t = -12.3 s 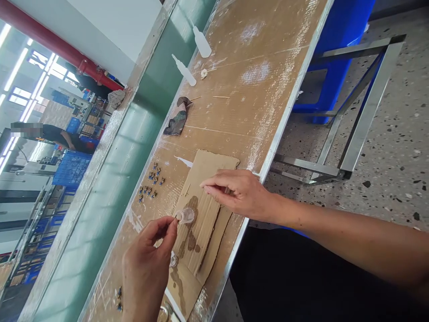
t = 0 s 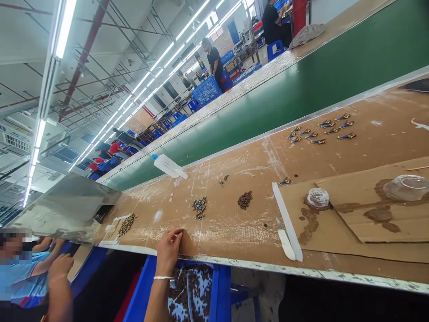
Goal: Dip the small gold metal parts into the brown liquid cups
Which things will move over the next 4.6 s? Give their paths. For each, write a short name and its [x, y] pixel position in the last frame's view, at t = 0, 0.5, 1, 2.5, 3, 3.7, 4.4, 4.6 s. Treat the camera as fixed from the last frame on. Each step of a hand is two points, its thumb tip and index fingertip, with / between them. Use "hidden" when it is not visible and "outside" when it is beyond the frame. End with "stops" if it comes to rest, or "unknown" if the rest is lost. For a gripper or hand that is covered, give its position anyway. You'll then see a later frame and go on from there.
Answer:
small gold metal part: [182, 231] [183, 227] [256, 216] [378, 173] [393, 165] outside outside outside
left hand: [182, 233]/[183, 232] [184, 223]/[183, 225] [259, 223]/[250, 214] [383, 178]/[362, 169] [403, 167]/[376, 164] outside outside outside

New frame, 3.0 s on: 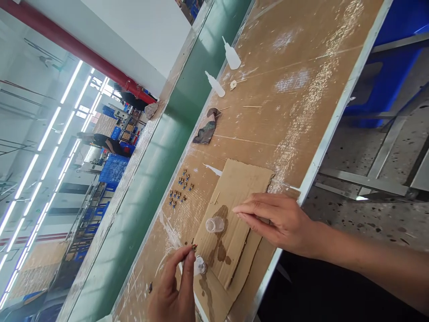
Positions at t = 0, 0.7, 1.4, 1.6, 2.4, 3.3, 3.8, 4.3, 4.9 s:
small gold metal part: [194, 248] [210, 227] [213, 225] [212, 226] [202, 258] outside outside outside outside
left hand: [191, 256]/[190, 249] [205, 235]/[206, 231] [208, 232]/[209, 229] [208, 233]/[209, 229] [198, 265]/[193, 261] outside outside outside outside
right hand: [244, 215]/[235, 214] [247, 212]/[237, 213] [249, 211]/[238, 212] [249, 210]/[238, 212] [247, 212]/[236, 211] outside outside outside outside

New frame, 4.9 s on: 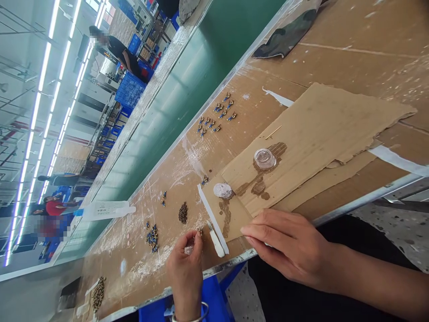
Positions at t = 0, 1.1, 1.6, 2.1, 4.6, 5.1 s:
small gold metal part: [200, 232] [218, 274] [219, 279] hidden hidden hidden
left hand: [202, 232]/[200, 236] [216, 294]/[217, 274] [218, 296]/[219, 282] unknown
right hand: [254, 238]/[244, 235] [225, 276]/[221, 277] [226, 286]/[225, 288] [255, 288]/[232, 285] unknown

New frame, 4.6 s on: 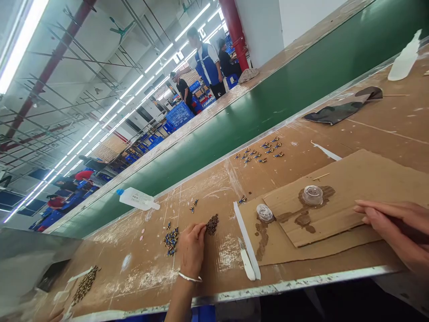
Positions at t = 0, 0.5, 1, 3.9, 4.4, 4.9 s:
small gold metal part: hidden hidden hidden hidden [216, 223] [280, 203]
left hand: [204, 226]/[207, 227] [205, 226]/[208, 228] [207, 234]/[208, 239] [174, 210]/[172, 210] [213, 226]/[209, 220] [281, 206]/[269, 202]

